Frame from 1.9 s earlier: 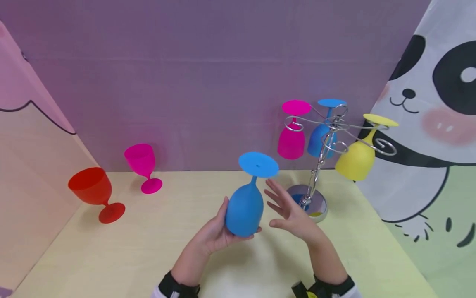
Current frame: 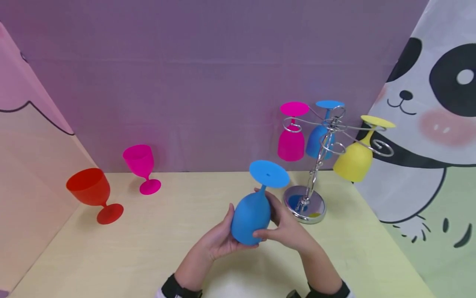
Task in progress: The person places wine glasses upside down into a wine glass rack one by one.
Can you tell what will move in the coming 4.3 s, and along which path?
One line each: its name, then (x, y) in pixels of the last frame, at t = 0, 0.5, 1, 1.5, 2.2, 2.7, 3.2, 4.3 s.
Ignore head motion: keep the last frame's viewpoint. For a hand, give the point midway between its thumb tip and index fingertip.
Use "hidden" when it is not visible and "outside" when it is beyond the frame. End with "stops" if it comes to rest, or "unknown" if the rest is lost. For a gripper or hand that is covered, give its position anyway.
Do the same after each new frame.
blue plastic wine glass: (254, 211) (253, 211) (254, 212) (255, 210) (267, 200) (276, 189) (282, 171) hidden
left hand: (243, 205) (244, 205) (244, 206) (245, 206) (194, 178) (133, 156) (100, 148) (100, 179)
right hand: (255, 209) (255, 209) (255, 209) (258, 207) (270, 197) (280, 186) (286, 168) unknown

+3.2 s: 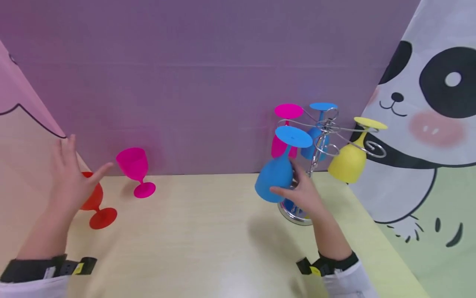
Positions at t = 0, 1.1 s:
left hand: (93, 151) (93, 182)

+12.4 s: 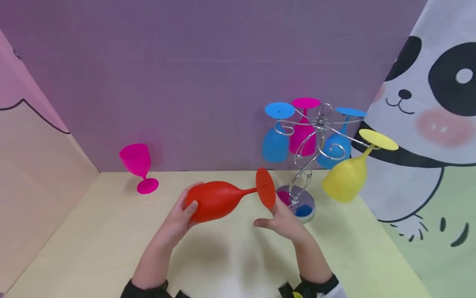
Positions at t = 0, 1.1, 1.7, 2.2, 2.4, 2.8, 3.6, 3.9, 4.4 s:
red plastic wine glass: hidden (238, 208) (242, 213) (241, 213) (241, 214) (240, 215) (254, 201) (274, 187) (286, 161)

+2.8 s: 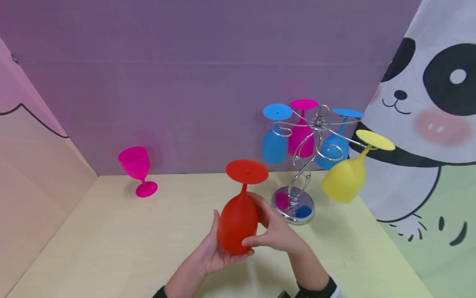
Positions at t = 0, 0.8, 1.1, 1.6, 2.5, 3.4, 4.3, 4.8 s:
red plastic wine glass: (239, 217) (253, 203) (273, 188) (284, 162) (282, 158) (268, 160) (271, 166) (274, 165)
left hand: (236, 214) (236, 213) (200, 196) (132, 148) (150, 143) (150, 156) stops
right hand: (243, 213) (258, 200) (274, 187) (287, 161) (286, 155) (271, 158) (273, 166) (276, 166)

